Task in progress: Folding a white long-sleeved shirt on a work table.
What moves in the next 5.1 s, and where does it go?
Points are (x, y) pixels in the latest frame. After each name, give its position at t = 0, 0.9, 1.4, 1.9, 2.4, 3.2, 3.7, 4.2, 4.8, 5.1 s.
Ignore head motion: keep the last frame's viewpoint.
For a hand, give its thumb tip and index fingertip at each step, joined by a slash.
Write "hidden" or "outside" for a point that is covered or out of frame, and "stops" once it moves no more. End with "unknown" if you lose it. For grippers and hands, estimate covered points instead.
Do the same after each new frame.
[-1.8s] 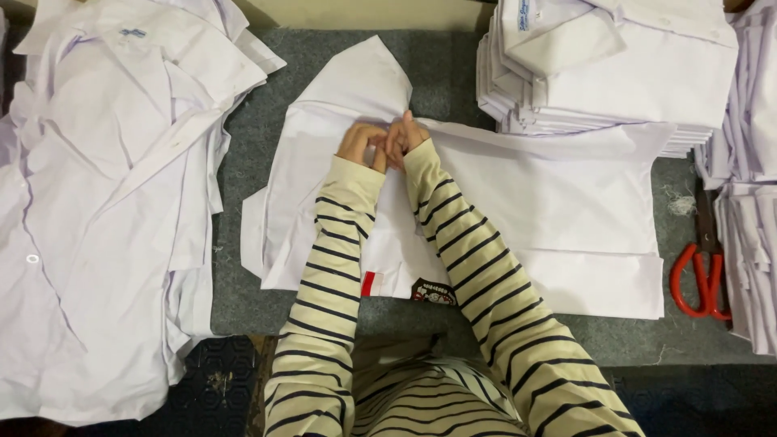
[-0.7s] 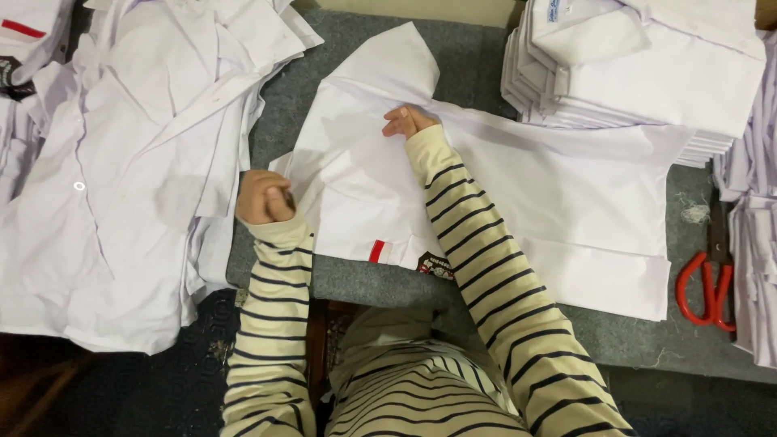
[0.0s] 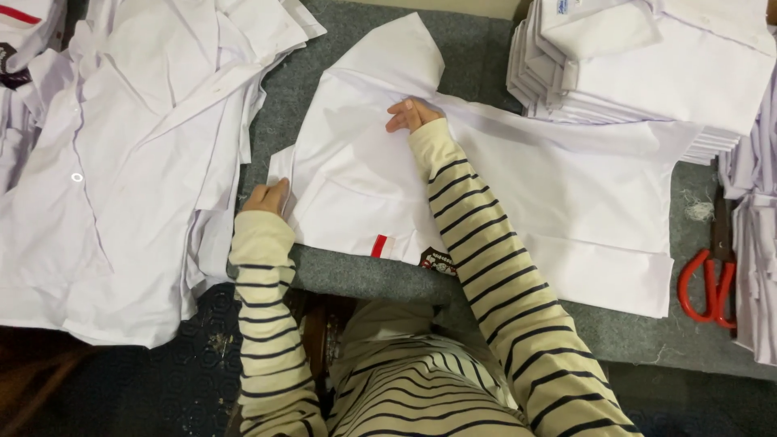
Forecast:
left hand: (282, 217)/(287, 184) (269, 198)/(283, 149) (378, 204)/(349, 165) (378, 203)/(347, 165) (368, 196)/(348, 166) (423, 249)/(436, 215) (416, 250)/(434, 208) (417, 258)/(428, 213) (277, 215)/(297, 187) (311, 218)/(335, 201)
right hand: (412, 99)/(390, 110) (404, 101)/(385, 111) (399, 103)/(385, 110) (346, 146)/(328, 139) (443, 106)/(401, 95) (540, 224)/(493, 192) (493, 221)/(455, 182) (728, 276)/(687, 225) (727, 264)/(678, 229) (562, 204)/(562, 180)

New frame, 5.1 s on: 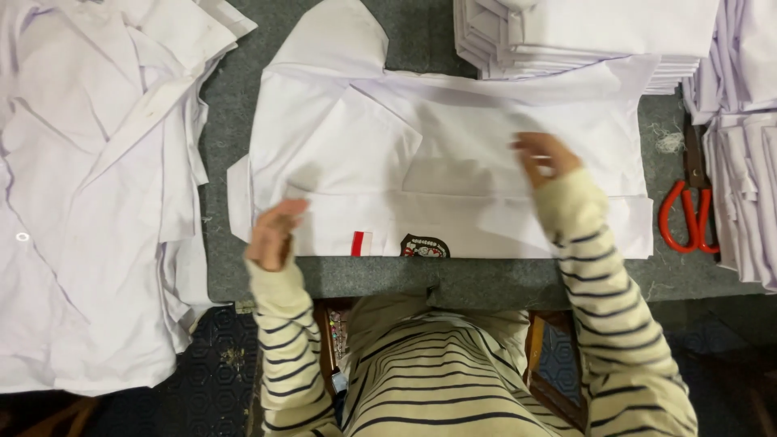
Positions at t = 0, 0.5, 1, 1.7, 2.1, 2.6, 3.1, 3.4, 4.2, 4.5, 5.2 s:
left hand: (267, 226)/(291, 202) (345, 242)/(353, 228) (289, 213)/(297, 210) (304, 209)/(289, 188) (283, 206)/(274, 186) (359, 177)/(347, 152) (322, 160)/(308, 134) (321, 162)/(309, 137) (372, 199)/(375, 186) (393, 219)/(402, 200) (398, 217)/(408, 187)
right hand: (520, 160)/(516, 135) (387, 134)/(400, 109) (356, 215)/(345, 211) (369, 257)/(350, 227) (372, 248)/(358, 208) (364, 164)/(356, 138) (369, 159)/(358, 134) (382, 162)/(368, 135) (417, 199)/(406, 194) (412, 223)/(408, 205) (485, 213)/(485, 167)

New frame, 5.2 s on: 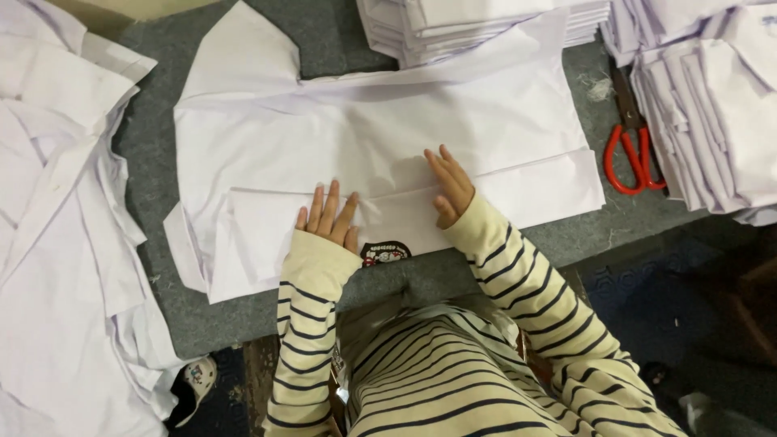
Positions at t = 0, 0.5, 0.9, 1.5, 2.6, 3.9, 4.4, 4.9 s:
white shirt with black badge and red patch: (382, 168) (380, 168) (380, 171) (382, 169) (386, 178) (391, 188) stops
left hand: (355, 227)/(357, 194) (355, 232)/(353, 197) (194, 276)/(193, 244) (203, 300)/(207, 305) (195, 303)/(201, 319) (192, 151)/(181, 145) (182, 154)/(174, 148) (166, 211)/(156, 214)
right hand: (438, 203)/(428, 156) (605, 147)/(596, 105) (640, 136)/(621, 120) (618, 214)/(619, 216) (599, 205)/(617, 201) (546, 58)/(551, 57) (557, 58)/(557, 58) (554, 63)/(554, 64)

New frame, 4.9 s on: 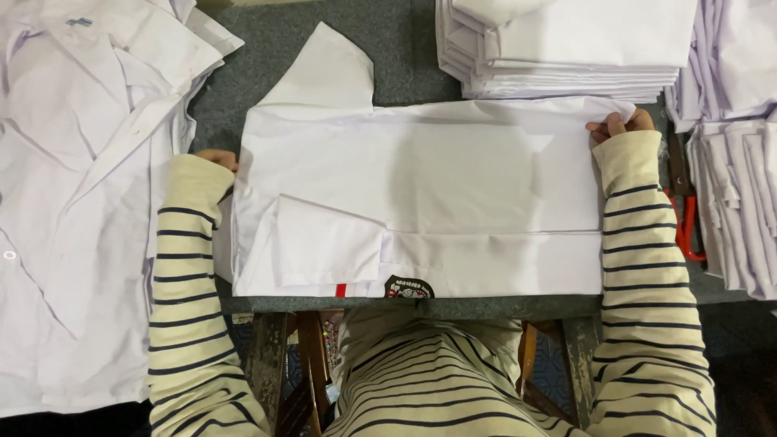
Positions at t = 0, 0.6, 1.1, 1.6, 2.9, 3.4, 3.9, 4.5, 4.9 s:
white shirt with black badge and red patch: (427, 200) (429, 198) (434, 201) (433, 201) (431, 225) (429, 226) (432, 222) (430, 224) (434, 210)
left hand: (223, 174)/(214, 174) (241, 156)/(251, 162) (276, 139)/(286, 138) (246, 119)/(249, 115) (239, 209)/(239, 208) (238, 223)/(244, 214) (225, 168)/(232, 169) (239, 161)/(233, 162) (251, 155)/(238, 138)
right hand: (616, 115)/(615, 116) (618, 114)/(616, 115) (616, 114)/(615, 118) (616, 115)/(615, 119) (644, 190)/(627, 186) (636, 197)/(614, 196) (597, 146)/(587, 147) (609, 157)/(618, 150) (613, 144)/(629, 124)

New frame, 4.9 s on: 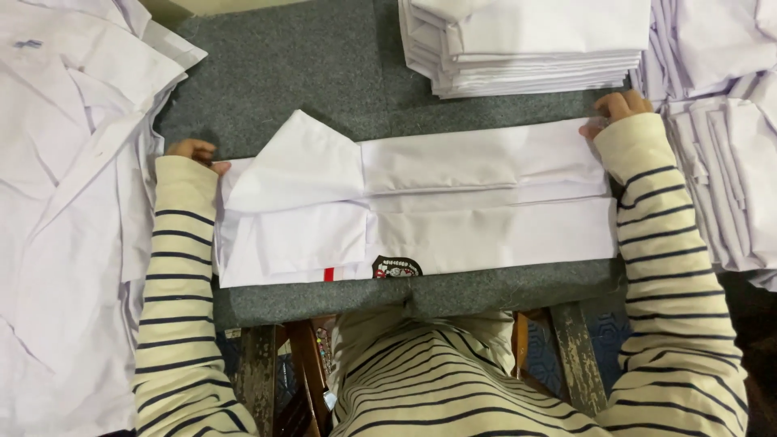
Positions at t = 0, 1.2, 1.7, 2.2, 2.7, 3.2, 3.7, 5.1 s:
left hand: (227, 165)/(212, 148) (246, 220)/(257, 213) (226, 200)/(218, 192) (159, 231)/(169, 232) (245, 264)/(230, 267) (234, 271)/(233, 268) (255, 262)/(232, 275) (233, 234)/(230, 242)
right hand: (587, 127)/(601, 105) (534, 167)/(548, 136) (536, 168)/(549, 138) (423, 156)/(416, 135) (239, 152)/(229, 145) (238, 160)/(241, 153) (239, 158)/(247, 159) (237, 151)/(242, 151)

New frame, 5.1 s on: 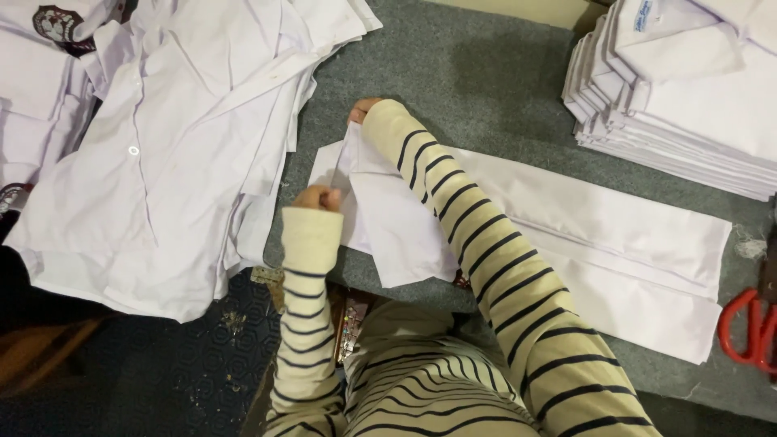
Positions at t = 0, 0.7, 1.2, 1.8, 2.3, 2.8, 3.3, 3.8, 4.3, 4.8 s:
left hand: (343, 194)/(335, 199) (355, 168)/(358, 158) (362, 176)/(354, 143) (382, 158)/(377, 133) (378, 163)/(373, 130) stops
right hand: (354, 121)/(357, 123) (353, 119)/(357, 121) (357, 99)/(359, 102) (431, 123)/(408, 120) (505, 130)/(487, 114) (648, 177)/(622, 151) (771, 211)/(721, 183) outside/(724, 188) (583, 155)/(535, 168) (711, 184)/(683, 211)

